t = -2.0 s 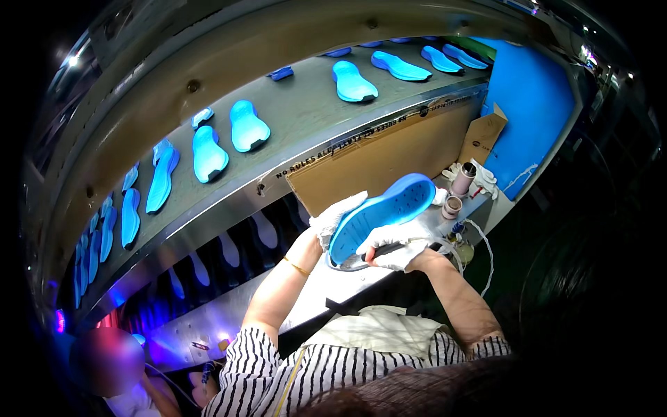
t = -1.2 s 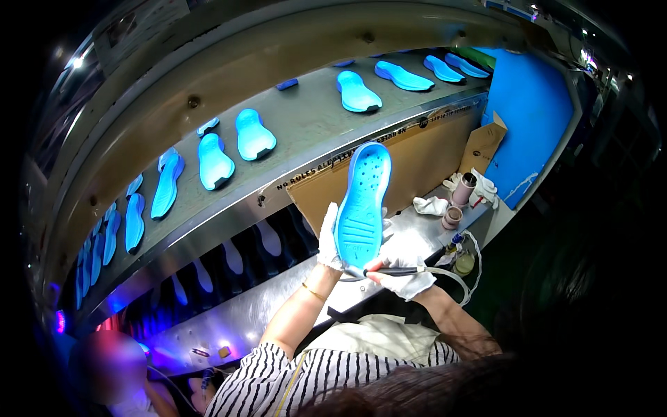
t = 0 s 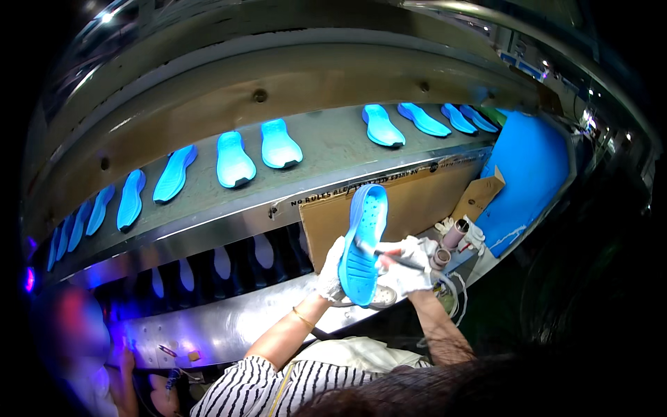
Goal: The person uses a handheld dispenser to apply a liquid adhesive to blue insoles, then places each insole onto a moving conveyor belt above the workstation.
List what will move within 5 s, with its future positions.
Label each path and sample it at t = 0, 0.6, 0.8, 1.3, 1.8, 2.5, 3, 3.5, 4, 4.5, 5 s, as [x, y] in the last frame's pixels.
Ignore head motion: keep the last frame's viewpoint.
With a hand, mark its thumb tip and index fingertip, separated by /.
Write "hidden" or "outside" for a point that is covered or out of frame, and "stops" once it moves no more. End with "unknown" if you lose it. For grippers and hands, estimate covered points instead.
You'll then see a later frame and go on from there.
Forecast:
adhesive brush dispenser with hose: [394, 259] [424, 253] [418, 266] [398, 277] [394, 265] [354, 255] [340, 282] [361, 306] [345, 313] [357, 301] [357, 304]
blue shoe sole: [363, 244] [342, 158] [324, 137] stops
blue shoe sole: [279, 145] [279, 145] [279, 145] [279, 145] [241, 173] [314, 291] [319, 291] [318, 300] [298, 260] [295, 245] [338, 257]
left hand: [339, 238]/[371, 241] [312, 149]/[351, 149] [338, 193]/[356, 165] [276, 171]/[263, 162] [198, 154]/[212, 140] [277, 252]/[314, 257] [285, 253]/[326, 253] [269, 273]/[316, 274] [264, 256]/[322, 250] [258, 252]/[324, 232] [325, 237]/[344, 245]
right hand: [383, 259]/[386, 254] [407, 257]/[413, 249] [401, 267]/[409, 259] [383, 279]/[390, 273] [376, 266]/[384, 259] [340, 254]/[348, 248] [326, 282]/[332, 276] [340, 312]/[345, 304] [326, 316]/[329, 310] [341, 307]/[345, 297] [341, 319]/[340, 309]

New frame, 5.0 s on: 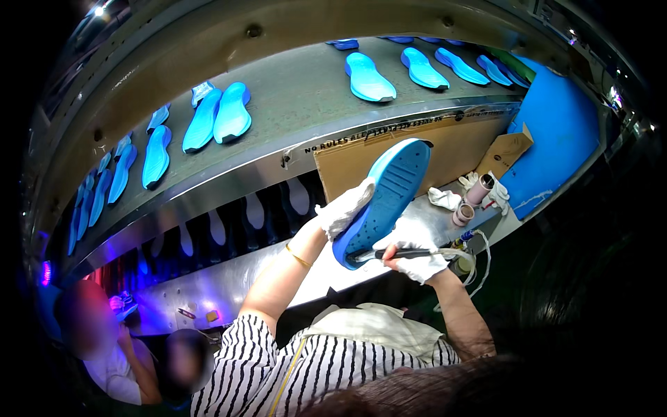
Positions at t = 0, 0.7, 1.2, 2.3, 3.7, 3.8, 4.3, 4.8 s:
adhesive brush dispenser with hose: [401, 253] [411, 240] [428, 233] [410, 256] [420, 262] [423, 270] [417, 248] [442, 243]
blue shoe sole: [382, 202] [373, 215] [356, 228] [379, 206] [412, 177] [410, 176] [427, 207] [439, 233]
left hand: [370, 181]/[388, 191] [377, 188]/[385, 195] [338, 190]/[366, 197] [339, 185]/[384, 186] [352, 174]/[399, 177] [353, 171]/[400, 175] [386, 182]/[405, 195] [407, 200]/[415, 213]
right hand: [384, 269]/[383, 258] [394, 249]/[395, 250] [411, 232]/[420, 227] [388, 260]/[392, 250] [401, 270]/[403, 262] [403, 276]/[407, 269] [400, 263]/[403, 257] [435, 254]/[434, 251]

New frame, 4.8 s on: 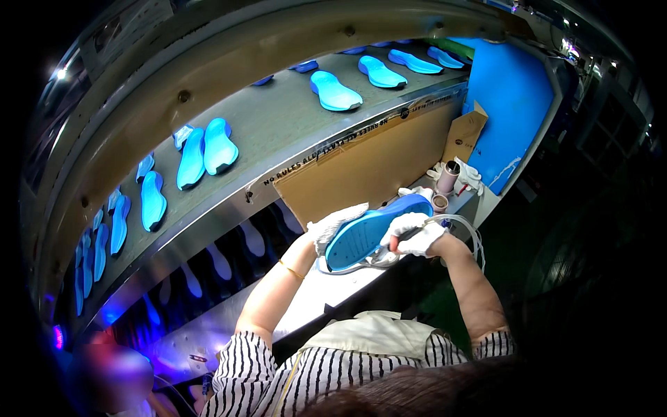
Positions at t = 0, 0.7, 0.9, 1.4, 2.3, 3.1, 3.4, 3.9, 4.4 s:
adhesive brush dispenser with hose: [398, 239] [385, 249] [397, 237] [393, 226] [408, 218] [409, 239] [409, 238] [393, 245] [385, 250]
blue shoe sole: [375, 231] [361, 208] [358, 211] [342, 213] [276, 121] [280, 88] stops
blue shoe sole: [220, 146] [220, 146] [220, 146] [220, 146] [220, 146] [220, 146] [191, 156] [329, 286] [359, 267]
left hand: [359, 206]/[371, 216] [331, 208]/[367, 206] [331, 209]/[368, 207] [322, 208]/[358, 202] [272, 122]/[313, 114] [227, 169]/[212, 160] [172, 163]/[173, 158] [273, 228]/[329, 226] [308, 235]/[353, 223]
right hand: [394, 251]/[392, 247] [368, 247]/[367, 245] [376, 237]/[374, 234] [379, 226]/[380, 220] [399, 221]/[399, 216] [385, 252]/[388, 240] [394, 242]/[400, 232] [371, 249]/[381, 239] [365, 251]/[372, 240]

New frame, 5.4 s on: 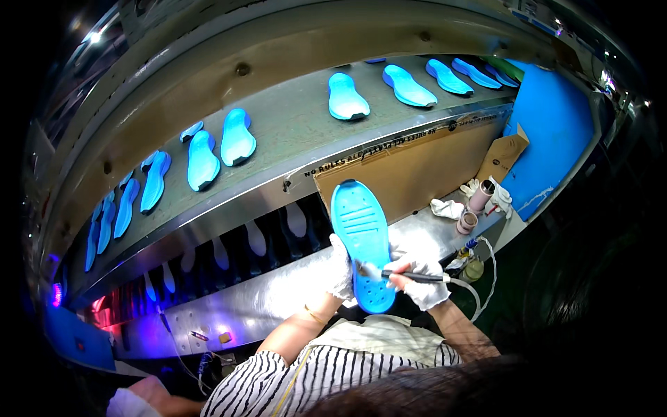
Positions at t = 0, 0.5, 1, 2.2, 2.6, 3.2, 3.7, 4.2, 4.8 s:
adhesive brush dispenser with hose: [410, 276] [398, 280] [401, 272] [413, 266] [423, 253] [430, 235] [411, 258] [409, 273] [429, 254]
blue shoe sole: [364, 246] [336, 219] [354, 217] [363, 230] [352, 255] [389, 274] [381, 254] [368, 239] [386, 225]
left hand: [330, 236]/[375, 235] [297, 223]/[356, 200] [327, 221]/[374, 208] [357, 201]/[371, 206] [333, 216]/[366, 221] [361, 246]/[389, 243] [347, 223]/[383, 223] [333, 208]/[379, 209] [339, 221]/[394, 216]
right hand: [389, 279]/[393, 271] [382, 284]/[385, 277] [386, 284]/[387, 277] [394, 274]/[395, 271] [406, 253]/[417, 246] [409, 234]/[415, 232] [395, 255]/[399, 249] [388, 276]/[390, 267] [411, 255]/[413, 251]

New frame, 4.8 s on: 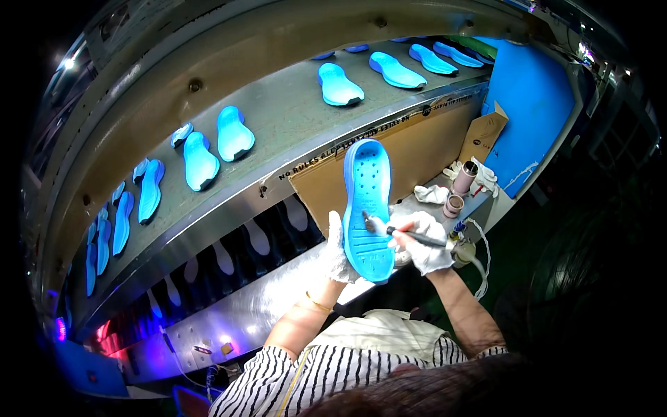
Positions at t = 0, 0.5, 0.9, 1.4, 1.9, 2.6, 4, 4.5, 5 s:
adhesive brush dispenser with hose: [412, 236] [392, 262] [402, 251] [404, 251] [413, 242] [434, 226] [472, 241] [463, 243] [453, 231]
blue shoe sole: [368, 211] [361, 185] [367, 188] [391, 190] [404, 222] [428, 220] [319, 68] stops
blue shoe sole: [235, 133] [235, 133] [235, 133] [235, 133] [235, 133] [235, 133] [235, 133] [235, 133] [222, 218]
left hand: [324, 211]/[376, 202] [316, 200]/[363, 183] [319, 193]/[369, 183] [338, 184]/[374, 187] [372, 197]/[387, 210] [379, 199]/[399, 210] [326, 105]/[354, 110] [245, 153]/[225, 151] [90, 197]/[132, 167]
right hand: [394, 238]/[396, 234] [376, 264]/[376, 260] [385, 259]/[385, 254] [386, 261]/[389, 256] [396, 259]/[398, 253] [416, 241]/[418, 236] [458, 246]/[466, 245] [448, 251]/[455, 245] [440, 237]/[448, 229]

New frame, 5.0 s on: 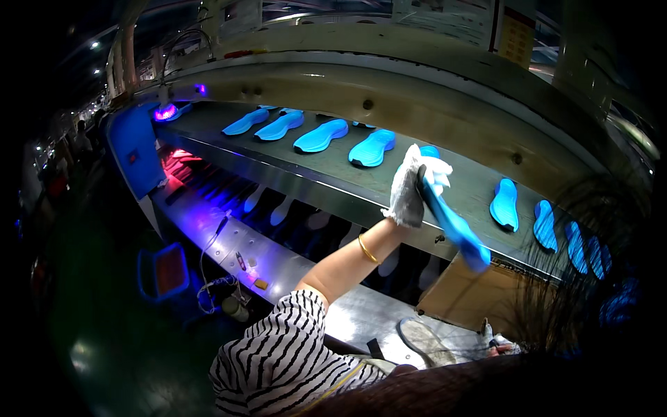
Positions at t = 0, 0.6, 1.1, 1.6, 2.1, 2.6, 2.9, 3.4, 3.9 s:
adhesive brush dispenser with hose: [492, 342] [482, 338] [479, 340] [435, 330] [452, 347] [445, 348] [451, 347] [447, 355] [452, 356]
blue shoe sole: [450, 219] [435, 335] [452, 335] [429, 312] [442, 314] [434, 276] [440, 276] [466, 305] [455, 310]
left hand: [418, 157]/[440, 171] [434, 291]/[455, 311] [450, 308]/[477, 322] [413, 296]/[447, 311] [415, 294]/[452, 316] [402, 264]/[458, 277] [409, 269]/[464, 280] [467, 289]/[473, 301] [475, 295]/[471, 305]
right hand: [484, 339]/[491, 337] [476, 329]/[486, 329] [469, 334]/[475, 333] [459, 329]/[464, 326] [454, 343]/[458, 339] [429, 343]/[438, 338] [437, 344]/[447, 340] [434, 354]/[436, 348] [440, 354]/[443, 351]

